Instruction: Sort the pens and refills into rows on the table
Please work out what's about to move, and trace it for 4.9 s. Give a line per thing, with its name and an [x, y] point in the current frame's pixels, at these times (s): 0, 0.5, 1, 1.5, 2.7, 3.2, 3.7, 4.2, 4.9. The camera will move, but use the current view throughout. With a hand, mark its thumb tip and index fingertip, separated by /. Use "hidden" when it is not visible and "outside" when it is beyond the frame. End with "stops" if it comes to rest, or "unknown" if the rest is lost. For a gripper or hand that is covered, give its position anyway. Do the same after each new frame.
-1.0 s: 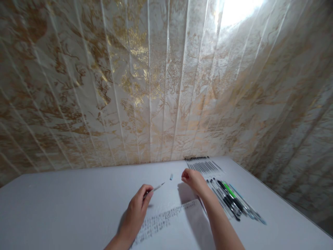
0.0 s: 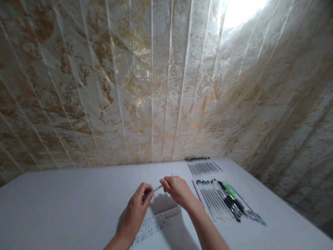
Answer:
white pen with light blue end: [155, 190] [154, 190] [153, 190] [154, 194] [188, 218] [190, 214] [188, 214] [188, 214] [182, 226]
small translucent pen cap: [172, 175] [172, 175] [172, 175] [172, 175] [157, 199] [148, 205] [150, 206] [149, 208] [157, 214]
left hand: [153, 193]/[152, 194] [153, 193]/[153, 194] [153, 192]/[152, 195] [153, 194]/[153, 198] [158, 202]/[161, 195] [155, 202]/[156, 202] [156, 204]/[158, 206] [157, 204]/[159, 205] [158, 215]/[163, 196]
right hand: [162, 181]/[163, 191] [160, 187]/[161, 191] [161, 185]/[162, 190] [163, 189]/[162, 195] [174, 218]/[175, 221] [176, 216]/[178, 220] [174, 216]/[176, 221] [174, 217]/[177, 221] [168, 222]/[163, 222]

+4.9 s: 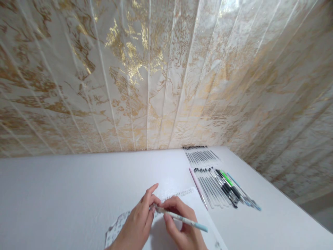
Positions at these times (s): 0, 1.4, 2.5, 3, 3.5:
white pen with light blue end: [181, 219] [236, 184] hidden hidden hidden
sheet of paper with handwriting: [162, 224] [206, 241] [160, 249] hidden hidden
bunch of assorted pens: [222, 188] [222, 188] [206, 174] [148, 165] [149, 167]
left hand: [154, 206]/[159, 186] [201, 245]/[200, 220] [229, 182]/[217, 179] [158, 167]/[153, 163] [156, 171]/[150, 163]
right hand: [166, 215]/[160, 214] [242, 182]/[236, 180] [210, 191]/[211, 173] [151, 177]/[156, 159] [148, 186]/[150, 162]

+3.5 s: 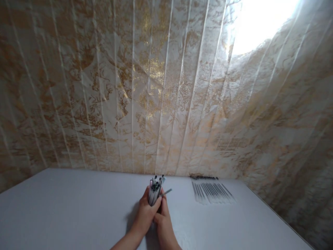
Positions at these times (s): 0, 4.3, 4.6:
bunch of assorted pens: [155, 192] [102, 191] [102, 191]
bunch of black-capped refills: [211, 190] [153, 204] [148, 201]
left hand: [161, 198]/[156, 188] [155, 218]/[158, 211] unknown
right hand: [152, 213]/[157, 188] [146, 210]/[149, 192] [154, 199]/[152, 189]

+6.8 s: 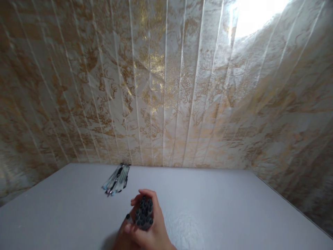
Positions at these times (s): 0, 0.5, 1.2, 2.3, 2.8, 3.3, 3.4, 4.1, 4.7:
bunch of black-capped refills: [144, 213] [150, 204] hidden [108, 209] [102, 214] [97, 221] [99, 219] [103, 212] [103, 212]
left hand: [149, 211]/[152, 204] [151, 224]/[154, 208] unknown
right hand: [126, 230]/[139, 194] [136, 213]/[145, 196] [144, 203]/[145, 194] [137, 217]/[140, 198] [138, 222]/[138, 202] [133, 239]/[127, 215] [132, 240]/[125, 217] [128, 238]/[118, 227] [168, 179]/[167, 186]

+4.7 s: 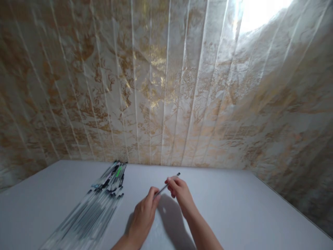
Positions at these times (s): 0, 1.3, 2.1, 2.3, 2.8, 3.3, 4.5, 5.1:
clear pen barrel: [165, 187] [163, 196] [162, 196] [163, 196] [163, 196] [164, 197] [165, 195] [162, 194]
left hand: [158, 198]/[161, 198] [157, 195]/[156, 206] [158, 200]/[156, 200] [157, 196]/[155, 208] [159, 197]/[156, 203] [160, 203]/[158, 202] [157, 198]/[157, 209] [154, 196]/[156, 205]
right hand: [166, 179]/[165, 186] [173, 183]/[178, 194] [178, 180]/[184, 193] [178, 180]/[183, 193] [178, 180]/[183, 193] [175, 180]/[181, 194] [176, 180]/[180, 192] [174, 182]/[175, 191]

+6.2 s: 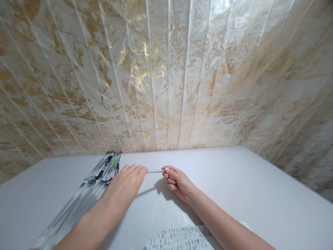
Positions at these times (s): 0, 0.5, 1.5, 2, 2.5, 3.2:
clear pen barrel: [146, 172] [143, 164] [134, 159] hidden hidden [129, 164]
thin black ink refill: [156, 172] [168, 165] [136, 157] [135, 160] [134, 161] [132, 162]
left hand: [136, 175]/[145, 177] [143, 166]/[145, 165] [137, 162]/[134, 160] [135, 163]/[133, 159] unknown
right hand: [164, 169]/[162, 170] [179, 153]/[174, 156] [169, 166]/[169, 163] [169, 170]/[166, 166] [169, 172]/[165, 168] [155, 168]/[156, 168]

